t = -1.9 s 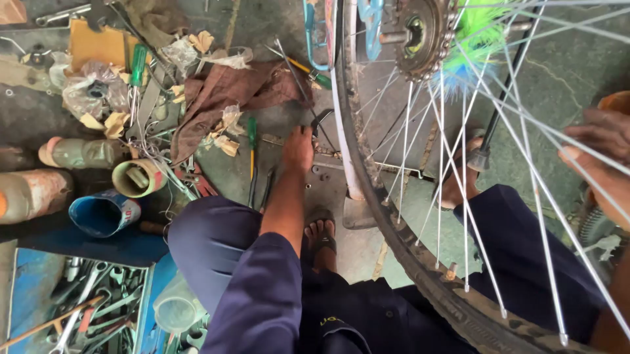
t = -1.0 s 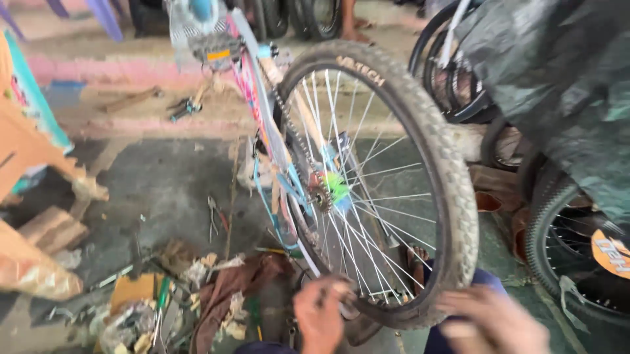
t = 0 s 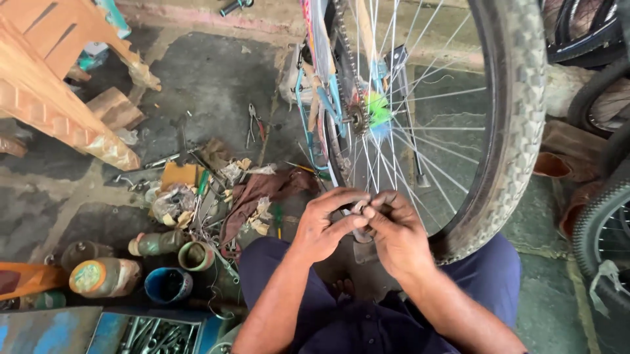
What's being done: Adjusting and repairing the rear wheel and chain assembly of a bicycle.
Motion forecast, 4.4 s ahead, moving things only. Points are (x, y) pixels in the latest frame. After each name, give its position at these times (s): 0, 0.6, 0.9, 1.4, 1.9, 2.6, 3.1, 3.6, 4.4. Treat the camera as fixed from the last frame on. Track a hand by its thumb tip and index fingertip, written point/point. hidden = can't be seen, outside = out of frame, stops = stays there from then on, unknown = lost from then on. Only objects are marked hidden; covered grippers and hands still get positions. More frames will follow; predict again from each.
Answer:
bicycle rear wheel: (376, 114) (366, 118) (362, 119) (362, 118) (362, 115) (360, 117) (361, 114) (361, 118) (356, 107)
small dark axle fitting: (356, 207) (327, 125) (329, 125) (328, 121) (328, 120) (327, 124) (330, 123) (330, 125) (326, 121)
left hand: (364, 222)/(364, 197) (345, 125)/(331, 114) (346, 132)/(334, 112) (339, 127)/(334, 111) (322, 122)/(326, 115) (337, 123)/(333, 115) (337, 119)/(334, 112) (338, 120)/(335, 113) (335, 123)/(330, 116)
right hand: (374, 210)/(376, 204) (448, 224)/(533, 192) (446, 227)/(521, 194) (441, 226)/(518, 191) (442, 224)/(521, 191) (439, 228)/(526, 182) (452, 218)/(538, 169) (449, 227)/(529, 186) (454, 216)/(525, 177)

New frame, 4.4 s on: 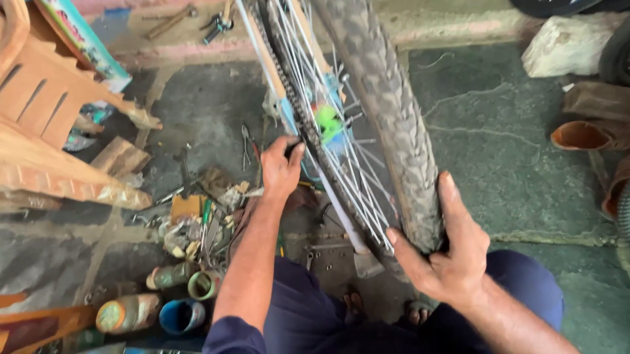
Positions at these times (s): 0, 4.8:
left hand: (302, 149)/(296, 143) (274, 111)/(269, 106)

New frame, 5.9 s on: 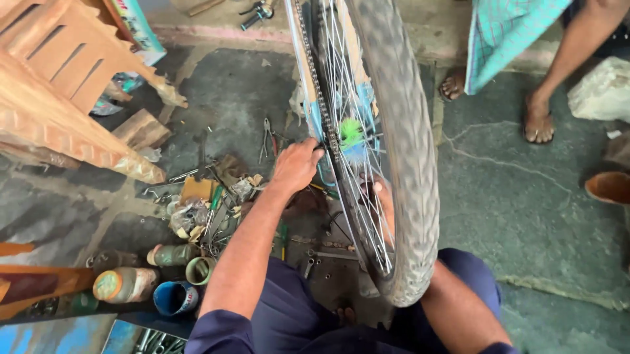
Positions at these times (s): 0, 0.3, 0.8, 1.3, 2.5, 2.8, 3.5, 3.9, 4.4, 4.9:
left hand: (323, 152)/(315, 148) (322, 151)/(319, 141) (321, 156)/(316, 148) (320, 158)/(317, 150) (285, 181)/(285, 182) (321, 242)/(317, 245) (341, 266)/(339, 265) (342, 264)/(342, 265) (345, 243)/(339, 243) (359, 297)/(361, 284)
right hand: (379, 186)/(363, 180) (386, 178)/(375, 177) (377, 180)/(367, 176) (377, 181)/(366, 179) (397, 197)/(378, 193) (418, 214)/(402, 205) (400, 233)/(391, 221) (410, 235)/(404, 224) (466, 278)/(477, 262) (370, 309)/(377, 287)

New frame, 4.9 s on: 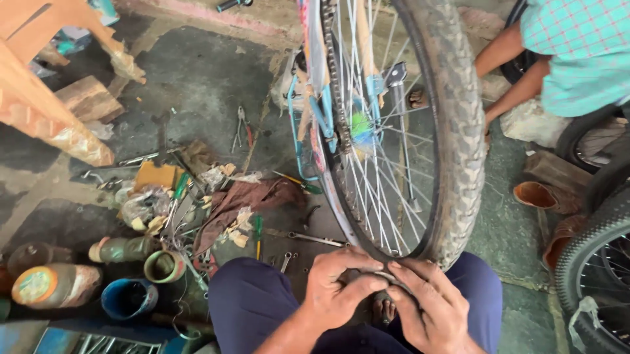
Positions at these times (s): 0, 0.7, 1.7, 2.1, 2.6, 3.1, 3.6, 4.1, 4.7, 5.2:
bicycle rear wheel: (362, 130) (362, 130) (354, 120) (354, 121) (349, 119) (348, 118) (346, 115) (343, 113) (343, 115) (345, 118)
small metal axle nut: (379, 274) hidden (381, 124) (377, 126) (374, 122) (375, 120) (370, 118) (366, 115) (365, 116) (367, 123)
left hand: (379, 276)/(378, 263) (331, 142)/(320, 139) (321, 114)/(317, 130) (320, 116)/(316, 132) (314, 114)/(313, 125) (314, 114)/(313, 124) stops
right hand: (388, 286)/(399, 265) (463, 164)/(467, 162) (391, 126)/(393, 124) (387, 129)/(387, 121) (381, 129)/(382, 122) (379, 127)/(381, 120) (373, 127)/(376, 120) (369, 124)/(373, 117) (372, 123)/(374, 115) (373, 127)/(380, 124)

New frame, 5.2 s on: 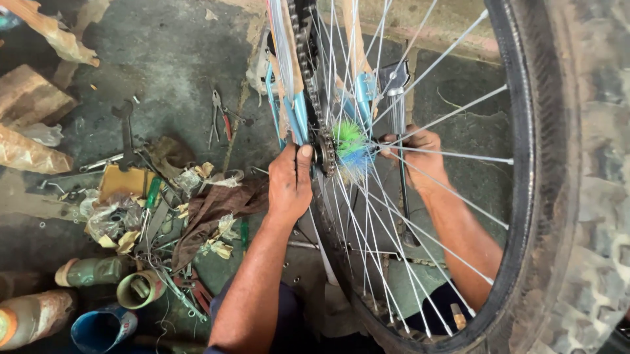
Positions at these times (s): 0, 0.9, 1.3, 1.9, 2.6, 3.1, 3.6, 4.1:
bicycle rear wheel: (350, 147) (354, 152) (356, 151) (351, 146) (323, 177) (318, 177) (337, 169) (347, 168)
left hand: (307, 148)/(307, 152) (309, 151)/(300, 165) (313, 152)/(302, 163) (311, 150)/(301, 163) (302, 163)/(321, 165) (300, 161)/(316, 167) (306, 161)/(313, 173) (305, 155)/(308, 158)
right hand: (390, 145)/(399, 141) (391, 158)/(398, 150) (387, 157)/(387, 145) (501, 270)/(576, 210) (477, 343)/outside (481, 341)/(515, 289) (471, 353)/outside outside/(578, 313)

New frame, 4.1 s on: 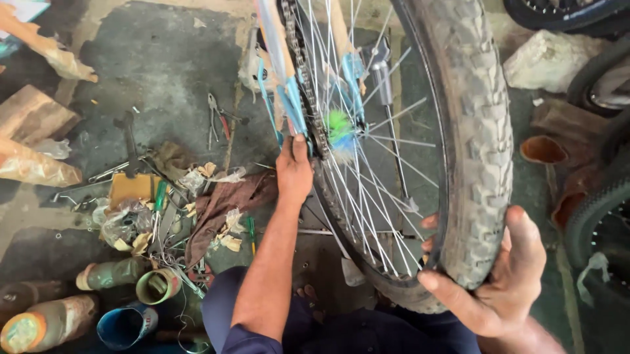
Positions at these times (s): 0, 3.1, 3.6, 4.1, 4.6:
bicycle rear wheel: (342, 133) hidden (358, 142) (332, 142) (321, 148)
left hand: (300, 138)/(302, 142) (312, 160)/(304, 136) (305, 158)/(299, 147) (286, 176)/(276, 167) (298, 183)/(295, 169)

